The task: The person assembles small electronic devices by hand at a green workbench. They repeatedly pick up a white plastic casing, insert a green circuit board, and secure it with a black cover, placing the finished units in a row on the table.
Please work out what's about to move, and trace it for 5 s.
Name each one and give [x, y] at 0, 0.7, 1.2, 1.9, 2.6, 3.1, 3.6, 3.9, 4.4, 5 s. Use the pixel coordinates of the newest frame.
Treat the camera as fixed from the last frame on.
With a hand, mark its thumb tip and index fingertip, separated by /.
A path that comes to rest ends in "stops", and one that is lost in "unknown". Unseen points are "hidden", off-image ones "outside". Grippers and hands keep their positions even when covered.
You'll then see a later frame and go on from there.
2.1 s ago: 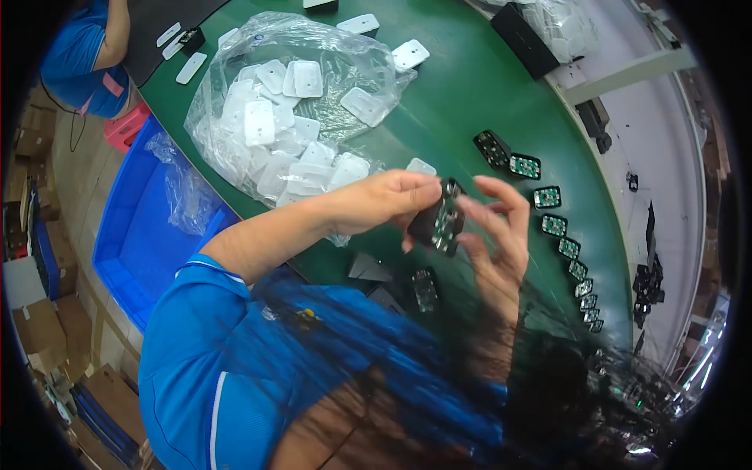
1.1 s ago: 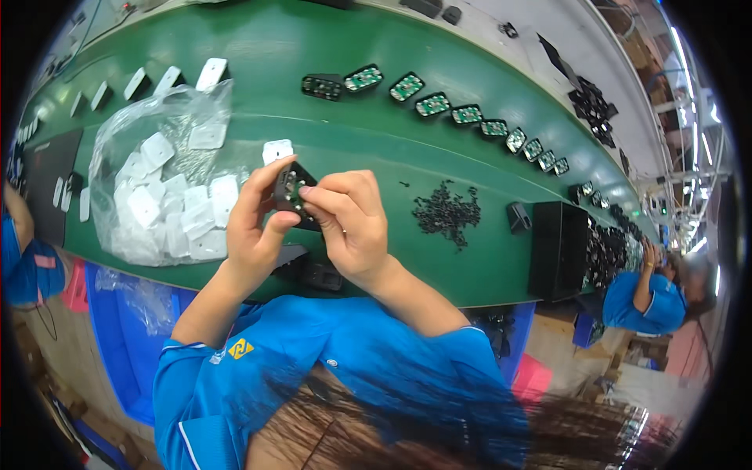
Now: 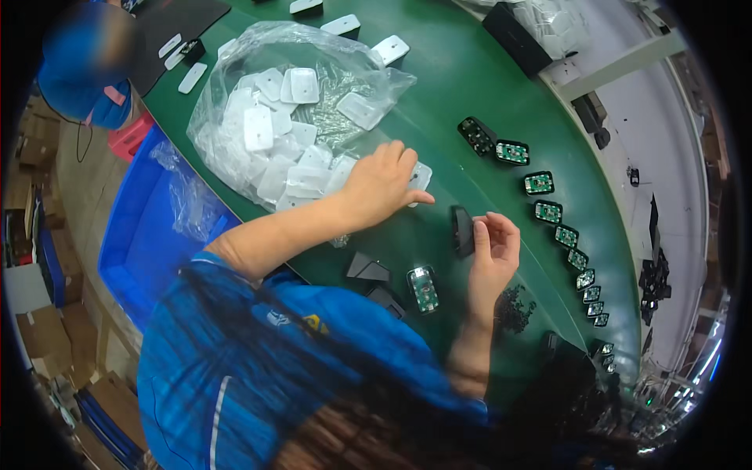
black housing with circuit board: [463, 231] [440, 198] [435, 203] [445, 147] [454, 92] stops
white plastic cover: [417, 180] hidden hidden [471, 96] [458, 85] [451, 83] stops
white plastic cover: [360, 110] [360, 110] [360, 110] [360, 110] [360, 110] [360, 110] [366, 129] [383, 197] [435, 267] [461, 241]
small black plastic button: hidden hidden hidden hidden hidden hidden hidden [484, 260] [451, 244] [455, 242]
left hand: [426, 205]/[408, 176] [404, 188]/[435, 173] [403, 200]/[430, 182] [466, 87]/[451, 87] [452, 66]/[438, 49] [335, 126]/[348, 119] [354, 139]/[365, 115] [390, 186]/[396, 165] [440, 246]/[459, 227] [444, 244]/[445, 242]
right hand: [472, 228]/[486, 215] [446, 209]/[452, 183] [441, 212]/[441, 187] [519, 201]/[514, 190] [499, 274]/[505, 269] [501, 283]/[503, 280] [496, 282]/[499, 281] [492, 258]/[494, 255] [456, 252]/[461, 252] [455, 250]/[463, 251]

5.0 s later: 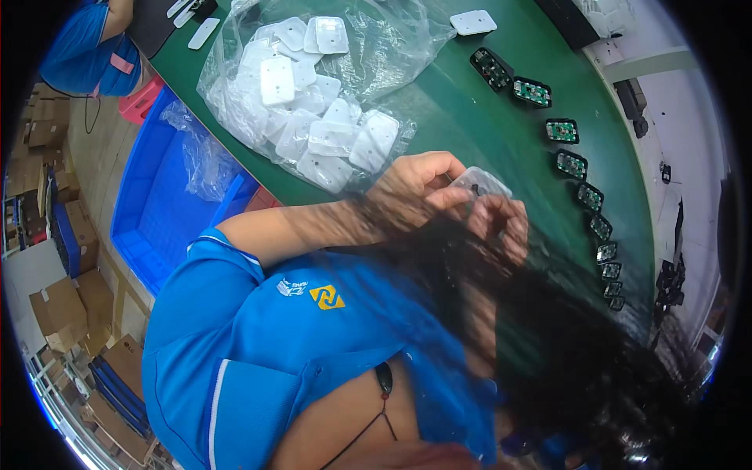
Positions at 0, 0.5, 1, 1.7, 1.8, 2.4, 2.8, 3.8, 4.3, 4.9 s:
white plastic cover: [482, 188] [488, 192] [509, 220] [506, 235] [504, 235] [463, 166] [461, 168] [461, 168] [461, 168] [467, 172]
black housing with circuit board: [531, 92] [531, 92] [531, 92] [531, 92] [531, 92] [520, 84] [492, 85] [487, 232] [485, 247] [528, 212]
small black plastic button: [475, 189] [479, 193] [504, 224] [499, 235] [497, 232] [460, 160] [458, 165] [458, 165] [458, 165] [470, 171]
left hand: [463, 192]/[463, 191] [468, 193]/[471, 190] [481, 221]/[492, 214] [487, 231]/[486, 228] [488, 231]/[486, 228] [456, 145]/[457, 141] [459, 114]/[458, 89] [478, 253]/[497, 190] [474, 229]/[489, 219] [466, 195]/[462, 156]
right hand: [475, 199]/[483, 202] [475, 203]/[485, 208] [485, 222]/[493, 228] [501, 234]/[512, 231] [493, 236]/[500, 234] [504, 78]/[518, 67] [507, 91]/[506, 84] [498, 228]/[518, 227] [495, 263]/[505, 188] [503, 211]/[539, 194]

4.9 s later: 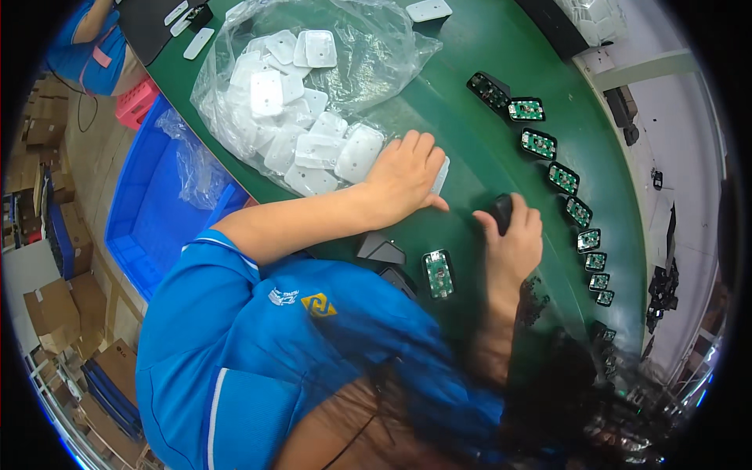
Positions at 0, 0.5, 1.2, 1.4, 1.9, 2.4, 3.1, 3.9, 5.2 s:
white plastic cover: [437, 174] [448, 176] [466, 109] [470, 89] [477, 55] [473, 48] [466, 36] hidden [446, 28]
black housing with circuit board: [503, 214] [483, 203] [433, 172] [442, 168] hidden hidden hidden [472, 46] [447, 40]
left hand: [440, 198]/[434, 160] [428, 175]/[461, 150] [404, 180]/[441, 165] [416, 189]/[445, 161] [469, 49]/[456, 54] [430, 28]/[410, 15] [470, 91]/[494, 44] [480, 106]/[506, 83] [436, 31]/[440, 18]
right hand: [477, 213]/[515, 196] [482, 227]/[500, 198] [452, 196]/[448, 168] [449, 187]/[452, 161] [517, 181]/[514, 168] [537, 267]/[544, 257] [596, 251]/[608, 252] [587, 245]/[604, 240] unknown

